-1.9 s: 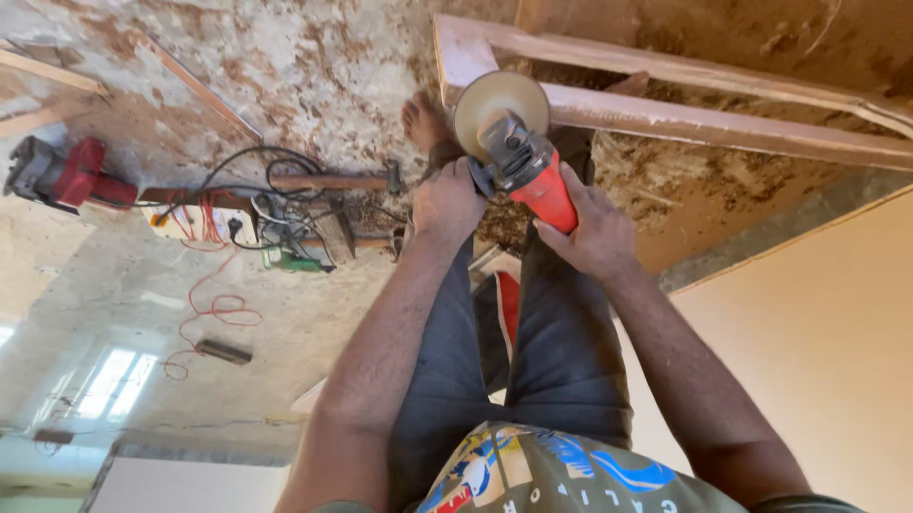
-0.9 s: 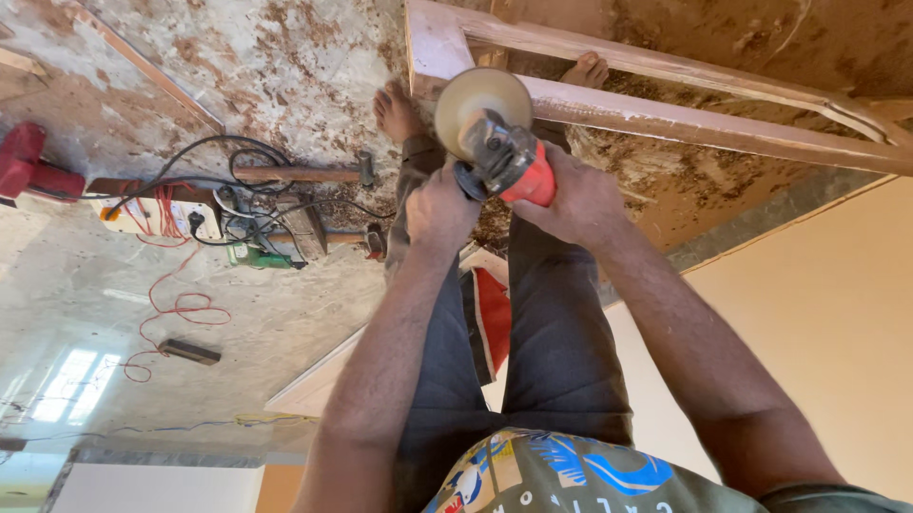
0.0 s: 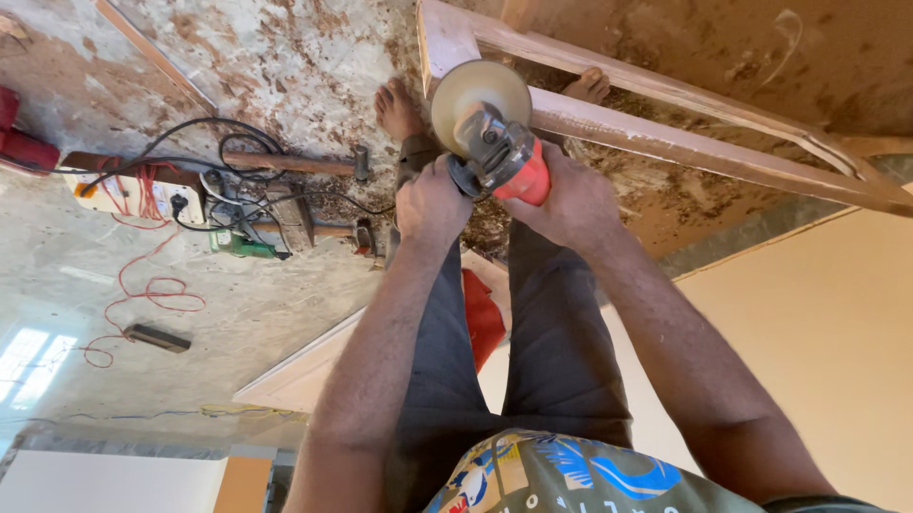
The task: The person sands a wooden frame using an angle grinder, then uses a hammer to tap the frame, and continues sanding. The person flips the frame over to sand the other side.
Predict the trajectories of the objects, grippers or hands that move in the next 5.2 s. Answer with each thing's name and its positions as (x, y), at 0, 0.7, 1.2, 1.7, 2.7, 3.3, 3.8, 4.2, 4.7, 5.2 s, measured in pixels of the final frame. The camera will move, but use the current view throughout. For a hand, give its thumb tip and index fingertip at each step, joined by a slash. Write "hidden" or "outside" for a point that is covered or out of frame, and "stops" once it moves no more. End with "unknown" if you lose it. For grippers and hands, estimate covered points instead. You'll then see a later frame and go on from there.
red and black angle grinder: (506, 157) (517, 168) (557, 174) (544, 176) (674, 185) outside outside outside outside outside
left hand: (464, 182)/(448, 166) (476, 184)/(459, 167) (513, 200)/(496, 184) (493, 188)/(481, 177) (605, 196)/(599, 179) (430, 67)/(416, 68) (452, 46)/(451, 61) (449, 25)/(449, 38) (452, 53)/(454, 61) (434, 5)/(435, 17)
right hand: (503, 206)/(537, 152) (515, 210)/(553, 156) (554, 218)/(581, 166) (535, 213)/(574, 158) (655, 220)/(701, 177) (486, 26)/outside outside outside outside outside

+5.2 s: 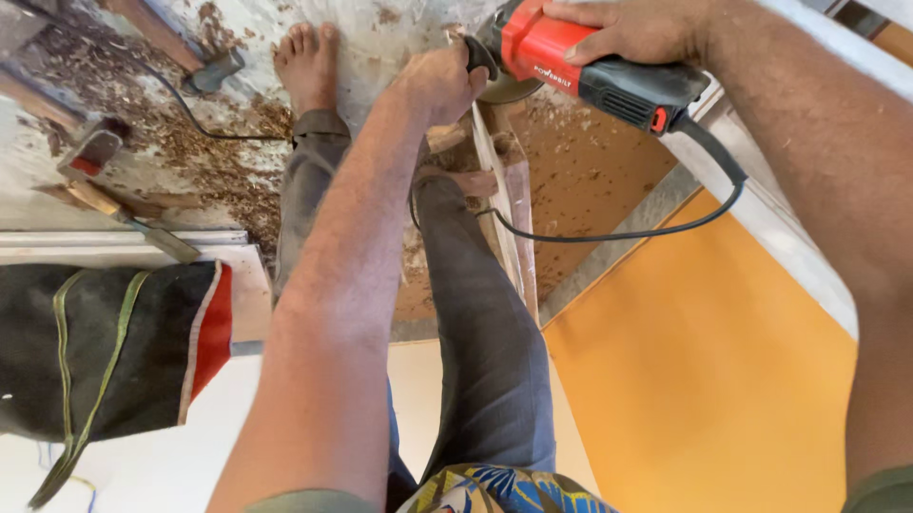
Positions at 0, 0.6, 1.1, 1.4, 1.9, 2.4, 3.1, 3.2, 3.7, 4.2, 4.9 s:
red and black angle grinder: (559, 57) (596, 100) (563, 58) (622, 145) (543, 43) (546, 51) (623, 226) (557, 268) (410, 202) (414, 226) (435, 284)
left hand: (481, 72)/(460, 69) (516, 119)/(487, 122) (483, 76)/(459, 82) (516, 173)/(490, 177) (470, 66)/(463, 62) (460, 72)/(459, 65) (532, 194)/(531, 164) (488, 234)/(495, 204) (367, 182)/(360, 154) (367, 213)/(363, 185) (410, 264)/(413, 249)
right hand: (568, 56)/(546, 12) (613, 108)/(586, 53) (575, 55)/(547, 22) (632, 156)/(586, 97) (548, 44)/(527, 4) (558, 52)/(540, 14) (579, 315)/(674, 248) (513, 328)/(585, 278) (390, 245)/(449, 217) (395, 265)/(442, 236) (404, 306)/(445, 289)

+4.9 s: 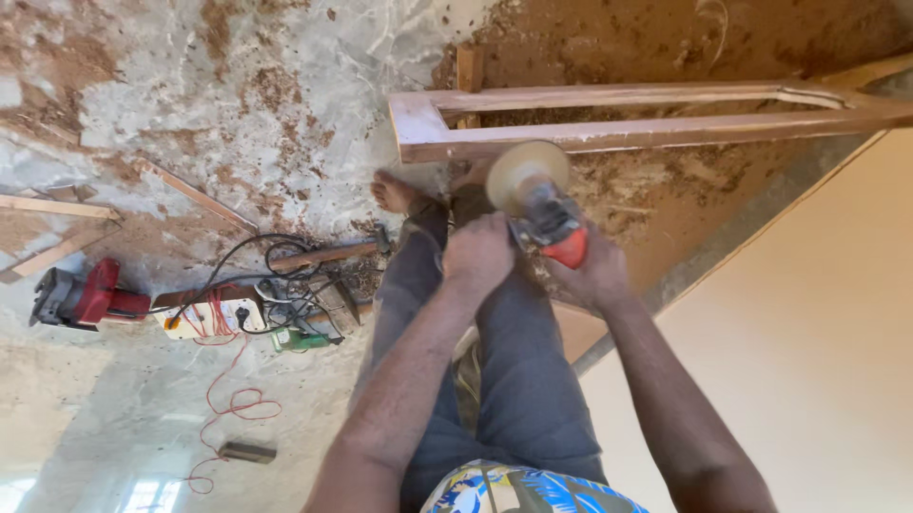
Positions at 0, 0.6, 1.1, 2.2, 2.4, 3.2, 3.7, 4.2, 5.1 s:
red and black angle grinder: (553, 225) (436, 215) (542, 205) (446, 226) (521, 216) (456, 214) (549, 212) (522, 201) (609, 192)
left hand: (504, 237)/(498, 225) (406, 233)/(383, 216) (493, 205)/(487, 202) (414, 244)/(389, 219) (473, 215)/(470, 208) (412, 226)/(399, 207) (502, 198)/(500, 195) (323, 213)/(306, 176) (294, 274)/(275, 256)
right hand: (548, 263)/(584, 214) (442, 249)/(459, 203) (538, 239)/(564, 197) (450, 249)/(473, 205) (509, 244)/(535, 222) (452, 241)/(478, 203) (527, 240)/(550, 222) (505, 224)/(536, 212) (584, 201)/(591, 195)

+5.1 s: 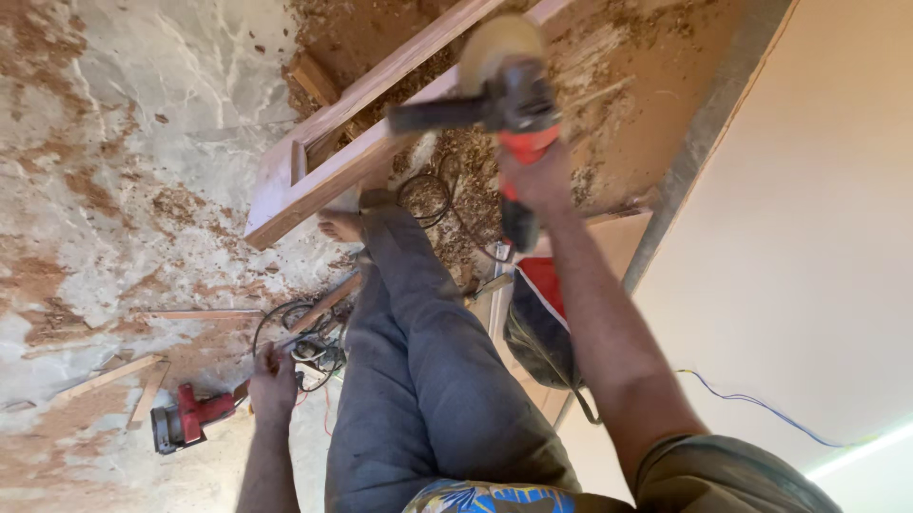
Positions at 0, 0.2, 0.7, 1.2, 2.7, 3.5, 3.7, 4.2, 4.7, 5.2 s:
red and black angle grinder: (525, 121) (363, 211) (543, 97) outside outside (619, 53) (486, 143) (358, 222) (518, 119) (429, 212)
left hand: (288, 349)/(268, 339) (308, 359)/(291, 345) (317, 251)/(270, 215) (361, 240)/(293, 195) (335, 263)/(274, 209) (602, 155)/(560, 140) (519, 158)/(486, 165) (392, 231)/(386, 225) (554, 150)/(504, 149) (475, 209)/(448, 200)
right hand: (500, 149)/(509, 135) (372, 250)/(399, 197) (526, 133)/(536, 109) outside outside (597, 83)/(604, 62) (481, 171)/(490, 137) (375, 253)/(388, 208) (503, 164)/(518, 129) (461, 240)/(444, 164)

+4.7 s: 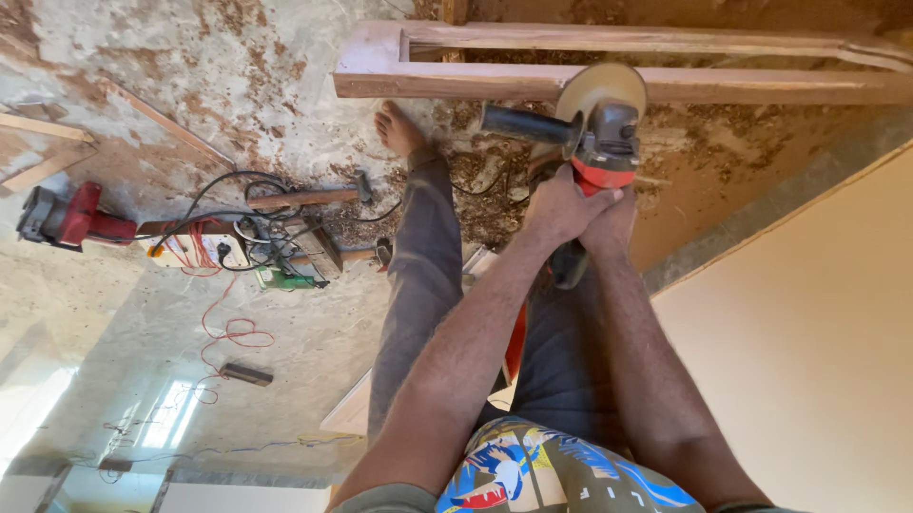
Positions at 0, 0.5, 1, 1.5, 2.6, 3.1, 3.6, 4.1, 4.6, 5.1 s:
red and black angle grinder: (605, 154) (498, 177) (376, 139) (520, 143) (448, 164) (402, 150) (591, 154) (793, 166) (638, 148) (859, 178)
left hand: (619, 196)/(571, 172) (536, 200)/(512, 179) (410, 154)/(406, 144) (558, 165)/(530, 151) (484, 184)/(472, 177) (438, 163)/(431, 160) (623, 179)/(597, 164) (802, 197)/(751, 171) (659, 177)/(636, 162) outside/(862, 157)
right hand: (571, 181)/(598, 162) (511, 218)/(542, 146) (410, 177)/(410, 95) (530, 188)/(560, 121) (455, 201)/(474, 131) (437, 181)/(440, 113) (597, 181)/(637, 128) (767, 175)/(779, 157) (643, 186)/(686, 136) (827, 179)/(900, 159)

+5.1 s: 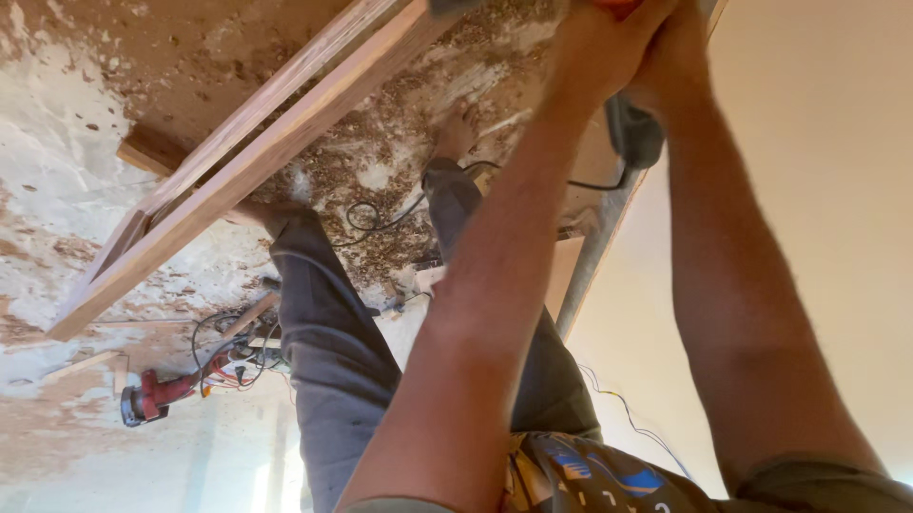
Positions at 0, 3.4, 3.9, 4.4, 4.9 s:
red and black angle grinder: (625, 21) outside (454, 90) (480, 88) hidden
left hand: outside (752, 15)/outside (523, 212)/(449, 172) (535, 225)/(472, 174) (700, 81)/outside

